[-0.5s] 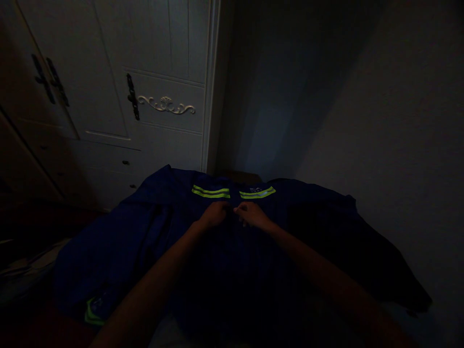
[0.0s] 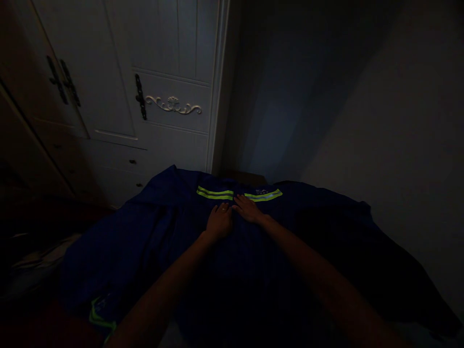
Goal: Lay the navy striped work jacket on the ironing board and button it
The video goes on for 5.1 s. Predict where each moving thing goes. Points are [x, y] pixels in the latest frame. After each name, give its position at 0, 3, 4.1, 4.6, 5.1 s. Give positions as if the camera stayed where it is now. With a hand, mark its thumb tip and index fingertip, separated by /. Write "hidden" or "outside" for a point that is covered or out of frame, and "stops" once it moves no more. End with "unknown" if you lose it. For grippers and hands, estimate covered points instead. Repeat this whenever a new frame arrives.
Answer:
left hand: [231, 216]/[232, 208] [243, 207]/[247, 219] [252, 252]/[243, 247] unknown
right hand: [232, 206]/[234, 198] [310, 216]/[294, 215] unknown

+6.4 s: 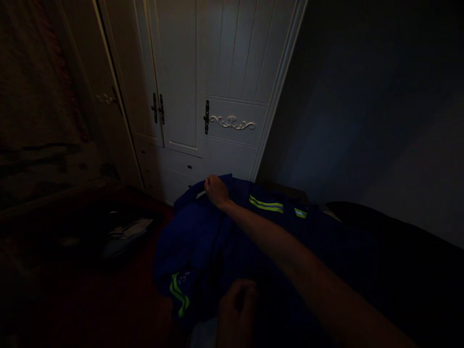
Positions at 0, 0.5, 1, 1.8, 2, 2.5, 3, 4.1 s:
navy work jacket with neon stripes: [276, 259] [287, 259] [291, 259] [296, 258] [296, 265] [305, 275] [301, 277] [290, 277]
left hand: [254, 285]/[256, 289] [193, 216]/[202, 210] unknown
right hand: [207, 182]/[206, 184] [255, 241]/[251, 242] [307, 250]/[301, 245] [297, 230]/[293, 219] [296, 251]/[289, 231] outside outside outside

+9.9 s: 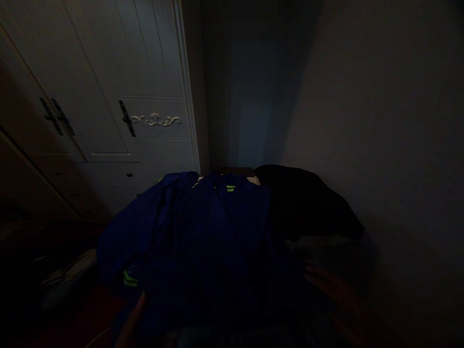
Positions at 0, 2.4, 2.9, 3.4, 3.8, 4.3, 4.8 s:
navy work jacket with neon stripes: [218, 251] [222, 203] [220, 197] [220, 199] [220, 197] [219, 197] [223, 203]

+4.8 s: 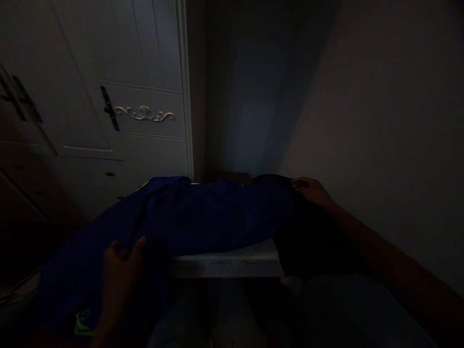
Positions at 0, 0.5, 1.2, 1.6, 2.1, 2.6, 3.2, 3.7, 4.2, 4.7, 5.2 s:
right hand: [295, 189]/[287, 183] [230, 193]/[231, 188] [229, 180]/[229, 180] [233, 177]/[236, 178] [245, 191]/[245, 189] [246, 183]/[247, 184] [220, 198]/[220, 190] [249, 189]/[250, 188] [243, 189]/[246, 186] [223, 222]/[222, 211] [238, 207]/[239, 193]

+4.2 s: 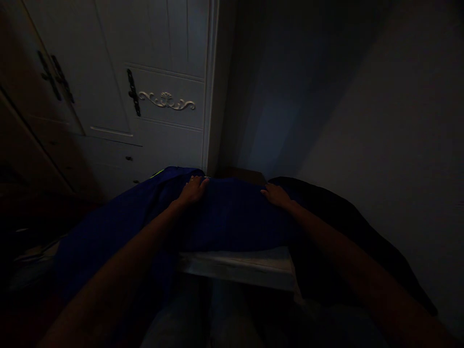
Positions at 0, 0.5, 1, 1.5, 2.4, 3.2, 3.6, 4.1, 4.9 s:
left hand: [210, 182]/[206, 179] [235, 223]/[233, 210] stops
right hand: [259, 190]/[262, 188] [235, 223]/[235, 210] [253, 209]/[255, 194] [282, 200]/[279, 191] [306, 218]/[302, 217] [308, 228]/[304, 222] [319, 219]/[319, 218] [321, 232]/[315, 226] [236, 186]/[238, 178]

